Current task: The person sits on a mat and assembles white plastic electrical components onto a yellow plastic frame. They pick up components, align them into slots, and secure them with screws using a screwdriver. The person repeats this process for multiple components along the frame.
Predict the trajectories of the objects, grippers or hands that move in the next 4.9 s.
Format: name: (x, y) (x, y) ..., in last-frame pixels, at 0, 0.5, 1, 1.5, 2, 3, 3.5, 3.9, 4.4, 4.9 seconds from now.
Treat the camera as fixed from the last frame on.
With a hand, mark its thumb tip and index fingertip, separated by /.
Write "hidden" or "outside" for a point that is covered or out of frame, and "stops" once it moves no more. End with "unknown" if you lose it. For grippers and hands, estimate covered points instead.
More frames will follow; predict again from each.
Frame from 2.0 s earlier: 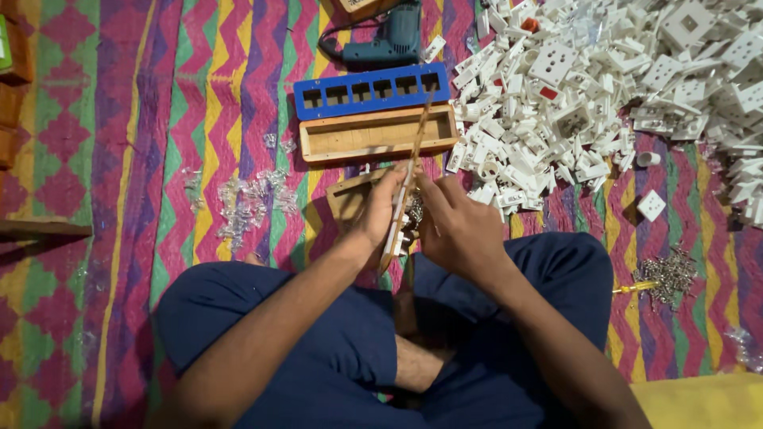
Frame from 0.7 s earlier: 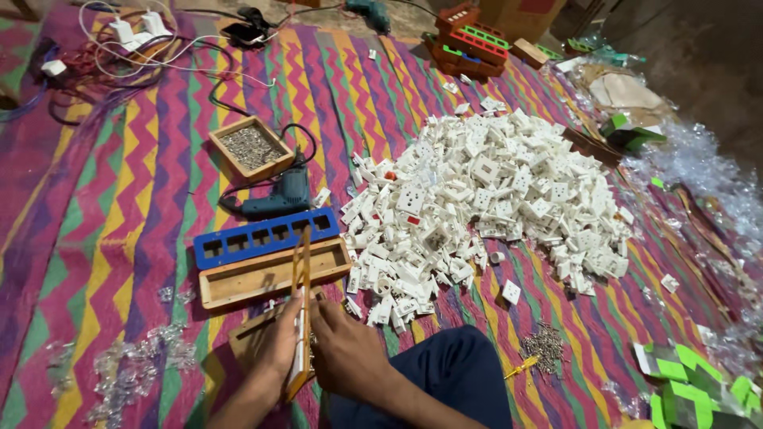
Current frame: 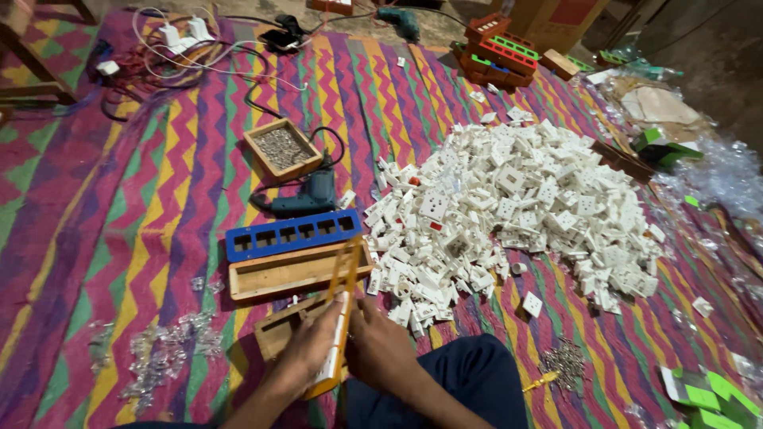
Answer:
yellow plastic switchboard frame: (337, 319) (334, 312) (334, 310) (363, 299) (346, 299) (329, 291) (320, 293) stops
left hand: (338, 297)/(351, 319) (336, 294)/(340, 319) (337, 293)/(346, 305) (372, 346)/(323, 308) (322, 341)/(315, 279) (312, 336)/(290, 274) (312, 334)/(290, 279) stops
right hand: (349, 341)/(349, 306) (347, 343)/(346, 306) (350, 342)/(350, 302) (362, 319)/(360, 291) (385, 308)/(384, 300) (379, 311)/(381, 298) (404, 285)/(408, 271) (469, 271)/(472, 249) (455, 263)/(464, 249) (457, 233)/(462, 228)

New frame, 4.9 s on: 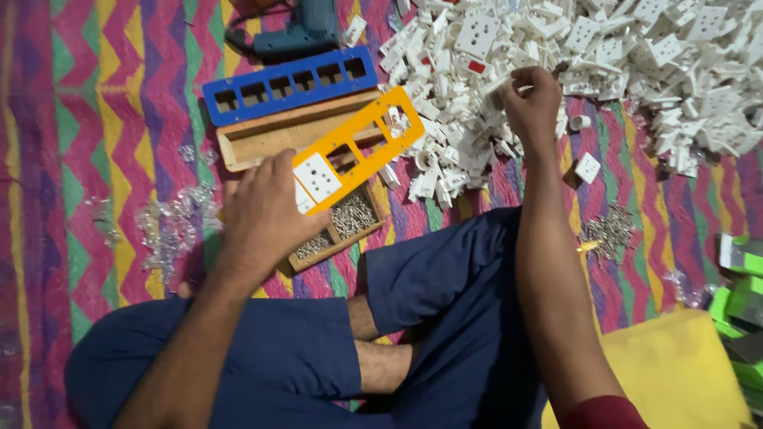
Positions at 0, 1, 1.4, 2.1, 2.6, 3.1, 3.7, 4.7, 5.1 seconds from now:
yellow plastic switchboard frame: (328, 169) (344, 181) (366, 182) (353, 171) (346, 166) (348, 177) (344, 181) (329, 173) (340, 176)
white socket module: hidden hidden hidden hidden (483, 36) (386, 158) (369, 170) (351, 160) (360, 167)
left hand: (324, 212)/(287, 152) (332, 221)/(304, 163) (379, 227)/(342, 156) (341, 219)/(307, 155) (333, 214)/(298, 150) (338, 218)/(316, 167) (334, 216)/(316, 175) (323, 220)/(298, 170) (358, 205)/(303, 178)
right hand: (505, 76)/(513, 67) (455, 49)/(461, 28) (406, 52)/(412, 26) (407, 39)/(412, 27) (490, 43)/(492, 14) (397, 162)/(394, 144) (384, 173)/(384, 162) (398, 144)/(422, 131) (418, 127)/(412, 123)

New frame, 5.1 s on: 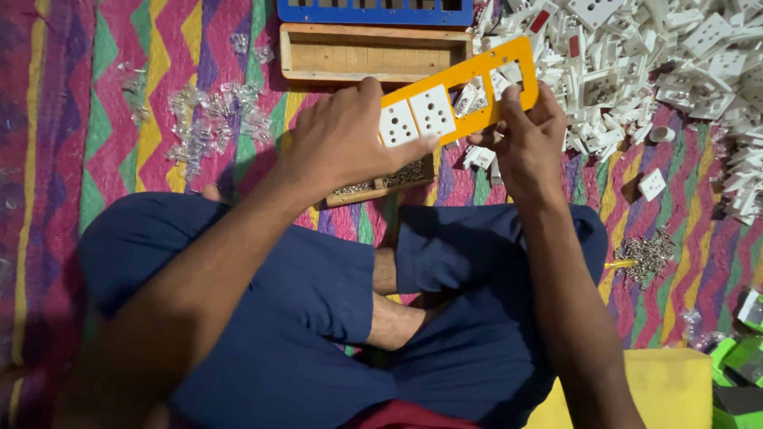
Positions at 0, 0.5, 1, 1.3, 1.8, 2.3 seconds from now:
yellow plastic switchboard frame: (408, 117) (412, 82) (393, 82) (389, 85) (408, 133) (413, 139)
white socket module: (433, 112) (423, 79) (409, 76) (408, 81) (427, 131) (428, 137)
left hand: (422, 154)/(368, 107) (422, 93)/(372, 87) (403, 88)/(350, 77) (401, 93)/(350, 77) (427, 142)/(384, 115) (429, 149)/(391, 126)
right hand: (512, 86)/(503, 80) (458, 132)/(462, 113) (400, 165)/(398, 156) (410, 165)/(414, 158) (444, 137)/(446, 131) (442, 139)/(449, 139)

